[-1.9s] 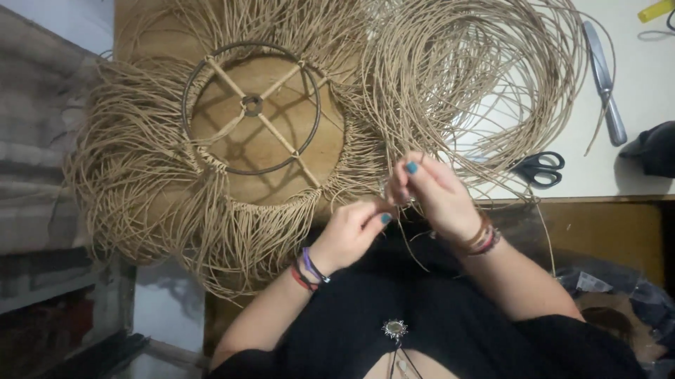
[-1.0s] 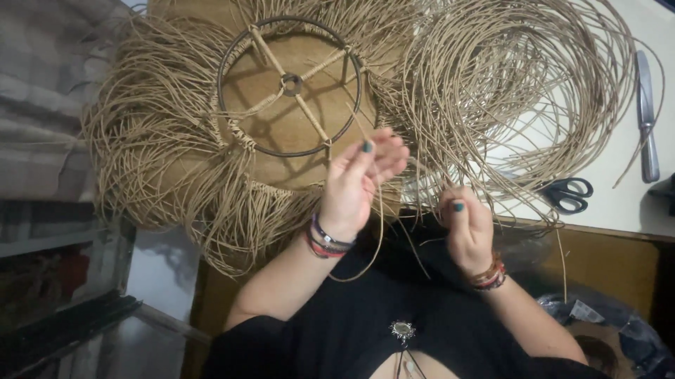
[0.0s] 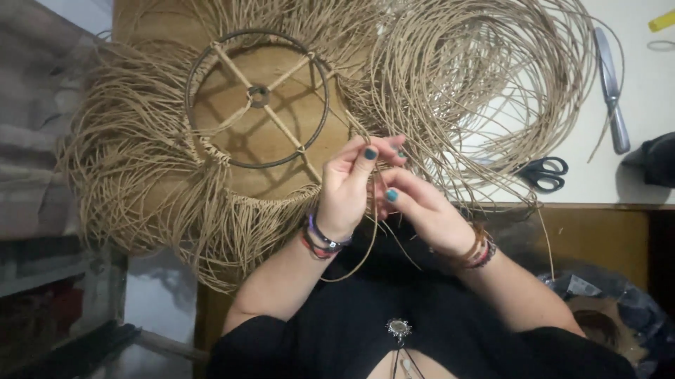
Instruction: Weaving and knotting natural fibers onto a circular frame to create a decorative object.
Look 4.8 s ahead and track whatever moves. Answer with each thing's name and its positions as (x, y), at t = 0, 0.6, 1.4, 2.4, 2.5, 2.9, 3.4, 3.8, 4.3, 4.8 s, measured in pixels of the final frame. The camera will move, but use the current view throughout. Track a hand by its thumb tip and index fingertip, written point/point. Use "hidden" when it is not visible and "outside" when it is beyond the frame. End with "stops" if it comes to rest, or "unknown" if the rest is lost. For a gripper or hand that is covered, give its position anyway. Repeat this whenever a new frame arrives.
tan fiber strand: (374, 230) (377, 208) (352, 206) (282, 264) (276, 255) (287, 229) (208, 249) (312, 162) (299, 227) (280, 257)
left hand: (379, 144)/(396, 152) (283, 182)/(302, 175) (308, 230)/(316, 228) (234, 359)/(247, 304) (229, 351)/(247, 303) (215, 187)/(255, 146) (279, 210)/(295, 218) (321, 176)/(321, 167) (260, 305)/(295, 283) (311, 182)/(318, 161)
right hand: (390, 191)/(372, 192) (465, 221)/(459, 226) (422, 191)/(423, 193) (324, 216)/(310, 221) (316, 201)/(306, 210) (287, 149)/(280, 143) (311, 187)/(297, 180) (324, 188)/(329, 184) (312, 189)/(321, 186) (312, 189)/(325, 187)

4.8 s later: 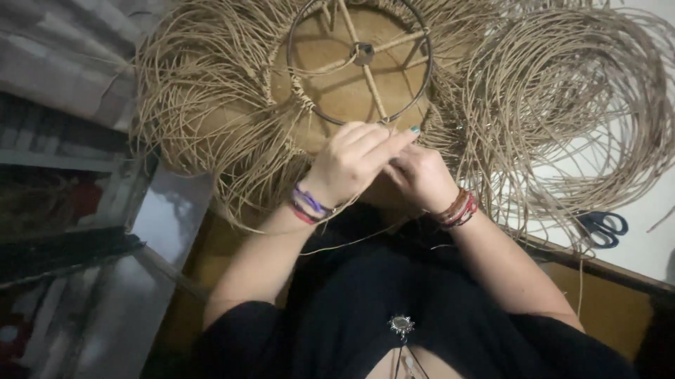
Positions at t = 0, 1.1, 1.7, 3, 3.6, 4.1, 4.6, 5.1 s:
tan fiber strand: (332, 216) (349, 192) (352, 189) (279, 179) (270, 197) (377, 234) (386, 225) (386, 211)
left hand: (400, 153)/(414, 133) (377, 157)/(379, 148) (332, 190)/(332, 187) (278, 62)/(304, 103) (345, 198)/(358, 215) (346, 126)/(359, 108) (353, 144)/(365, 141) (337, 129)/(340, 125)
right hand: (378, 163)/(389, 165) (395, 157)/(393, 147) (382, 169)/(372, 172) (382, 162)/(369, 143) (369, 163)/(347, 158) (374, 173)/(382, 169) (367, 123)/(362, 110) (371, 122)/(361, 115)

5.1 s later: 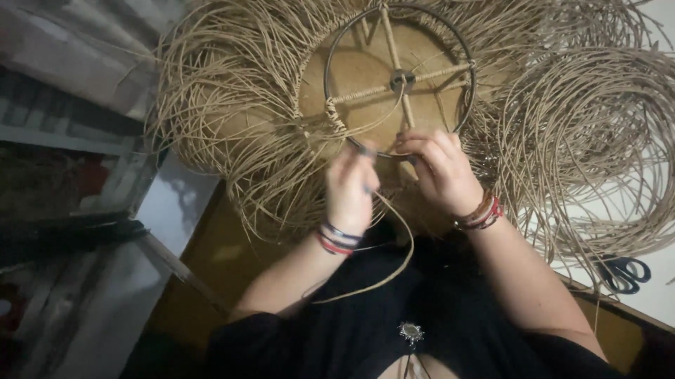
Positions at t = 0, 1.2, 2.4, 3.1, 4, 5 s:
tan fiber strand: (409, 244) (305, 186) hidden hidden hidden hidden
tan fiber strand: hidden hidden hidden (488, 278) (505, 231) (580, 196)
left hand: (367, 154)/(371, 149) (294, 215)/(312, 242) (576, 197)/(595, 189) (502, 179)/(532, 165) (503, 222)/(503, 226) (624, 113)/(652, 109)
right hand: (406, 154)/(398, 147) (406, 211)/(389, 191) (596, 255)/(588, 217) (546, 249)/(515, 257) (517, 202)/(522, 185) (578, 220)/(570, 250)

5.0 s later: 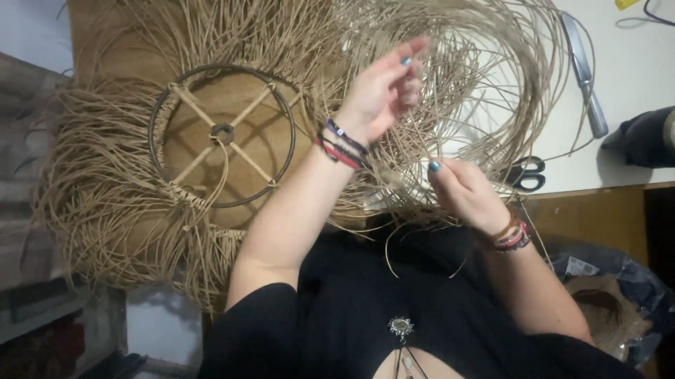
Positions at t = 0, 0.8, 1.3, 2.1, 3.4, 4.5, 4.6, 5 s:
tan fiber strand: (422, 142) (593, 202) (412, 280) (392, 296) (374, 239) (303, 228) (302, 237) (299, 274)
left hand: (409, 58)/(428, 43) (418, 119)/(443, 110) (346, 115)/(364, 112) (331, 196)/(352, 198) (377, 270)/(365, 221) (228, 256)/(242, 252) (224, 267)/(241, 259) (239, 242)/(240, 204)
right hand: (433, 163)/(443, 191) (488, 102)/(472, 131) (396, 171)/(372, 170) (354, 227)/(365, 253) (373, 258)/(384, 266) (374, 211)/(374, 215) (373, 219)/(368, 219) (295, 202)/(277, 203)

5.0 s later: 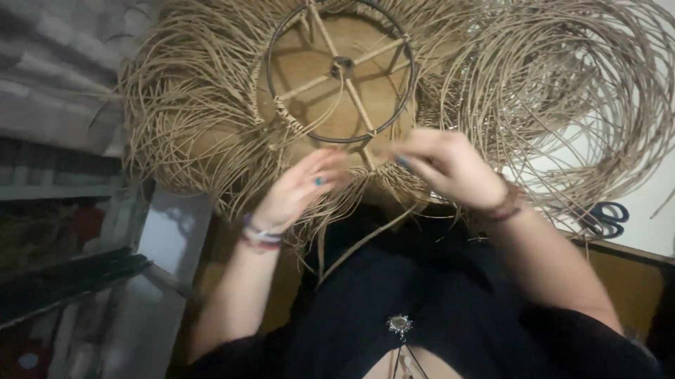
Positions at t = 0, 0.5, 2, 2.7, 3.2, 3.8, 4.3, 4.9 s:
tan fiber strand: (380, 228) (354, 190) (342, 235) (345, 213) (332, 218) (387, 265) (391, 252) (358, 244)
left hand: (323, 180)/(332, 145) (327, 157)/(330, 155) (308, 238)/(311, 192) (288, 82)/(306, 122) (274, 129)/(308, 160) (346, 142)/(357, 127) (353, 156)/(360, 159) (302, 149)/(307, 151)
right hand: (401, 159)/(383, 154) (380, 172)/(380, 138) (385, 173)/(378, 178) (381, 168)/(377, 161) (378, 173)/(369, 163) (370, 191)/(376, 186) (372, 141)/(358, 122) (379, 140)/(359, 125)

